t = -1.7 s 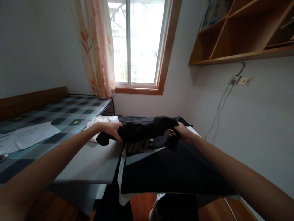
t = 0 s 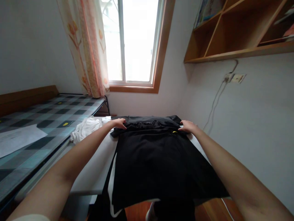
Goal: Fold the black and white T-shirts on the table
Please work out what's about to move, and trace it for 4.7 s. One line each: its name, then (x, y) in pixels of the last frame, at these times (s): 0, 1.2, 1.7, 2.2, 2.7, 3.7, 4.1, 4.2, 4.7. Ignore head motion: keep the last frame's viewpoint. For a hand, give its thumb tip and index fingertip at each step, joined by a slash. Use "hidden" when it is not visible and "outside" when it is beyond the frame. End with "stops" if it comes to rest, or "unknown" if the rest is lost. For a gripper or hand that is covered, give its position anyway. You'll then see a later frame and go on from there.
black T-shirt with small white lettering: (152, 153) (149, 141) stops
left hand: (125, 129)/(126, 124) (130, 105)/(129, 105) (128, 117)/(126, 115) (120, 118)/(119, 116) (119, 118)/(119, 117) (120, 116)/(119, 113) (122, 120)/(120, 115) (121, 118)/(121, 116) (120, 119)/(121, 119)

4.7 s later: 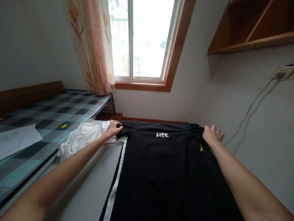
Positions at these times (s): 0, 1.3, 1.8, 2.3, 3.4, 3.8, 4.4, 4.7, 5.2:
black T-shirt with small white lettering: (162, 161) hidden hidden outside (165, 205) (165, 180) (165, 195) stops
left hand: (123, 127)/(124, 126) (130, 159)/(125, 159) (128, 202)/(127, 182) (128, 193)/(128, 179) (123, 134)/(123, 135) (133, 132)/(132, 125) (130, 132)/(127, 127) (129, 132)/(127, 127) (118, 128)/(116, 124)
right hand: (206, 128)/(205, 128) (212, 167)/(210, 170) (247, 216)/(238, 194) outside/(241, 203) (179, 135)/(179, 131) (185, 133)/(190, 130) (168, 136)/(173, 133) (167, 140)/(170, 135) (167, 142)/(170, 136)

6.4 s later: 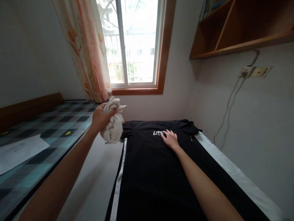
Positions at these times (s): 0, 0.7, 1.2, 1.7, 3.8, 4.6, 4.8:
plain white T-shirt: (113, 122) (149, 143) (144, 140) (148, 138) (144, 138) stops
left hand: (116, 111)/(112, 106) (145, 142)/(145, 139) (133, 127)/(135, 131) unknown
right hand: (162, 133)/(163, 131) (160, 130)/(158, 134) (156, 133)/(155, 134) (170, 128)/(169, 125) (154, 134)/(156, 128) (153, 134)/(153, 131) (152, 137)/(153, 130)

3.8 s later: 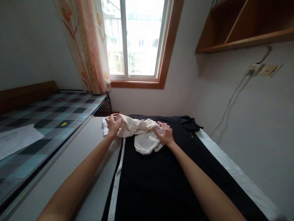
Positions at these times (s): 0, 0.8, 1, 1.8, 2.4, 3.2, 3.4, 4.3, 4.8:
plain white T-shirt: (145, 133) (144, 133) (145, 134) (145, 136) (150, 131) (153, 123) (160, 126) (162, 150) (172, 117)
right hand: (155, 129)/(157, 123) (154, 129)/(154, 126) (152, 132)/(153, 125) (156, 130)/(156, 126) (174, 117)/(175, 118) unknown

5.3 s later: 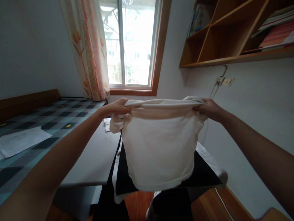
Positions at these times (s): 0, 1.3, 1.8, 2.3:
plain white T-shirt: (159, 142) (153, 147) (152, 144) (150, 140)
left hand: (129, 113)/(132, 111) (141, 123)/(137, 125) (138, 124)/(137, 124) (137, 112)/(136, 112)

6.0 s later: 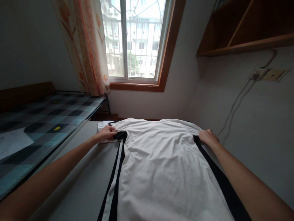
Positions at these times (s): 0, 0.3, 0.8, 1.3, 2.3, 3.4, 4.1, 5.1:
plain white T-shirt: (163, 163) (164, 170) (166, 176) (169, 185) (176, 198) (167, 179) (158, 158) (158, 161)
left hand: (119, 135)/(117, 134) (120, 138)/(121, 133) (130, 159)/(129, 149) (139, 190)/(137, 174) outside/(127, 200) (135, 145)/(138, 139) (131, 144)/(133, 137) (131, 144)/(133, 137)
right hand: (199, 133)/(200, 134) (194, 135)/(195, 133) (193, 153)/(198, 155) (209, 174)/(211, 167) (245, 211)/(232, 192) (187, 152)/(184, 149) (169, 126)/(171, 122) (173, 137)/(171, 132)

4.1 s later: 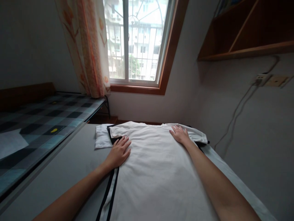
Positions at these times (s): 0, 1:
right hand: (170, 130)/(171, 127) (174, 143)/(172, 137)

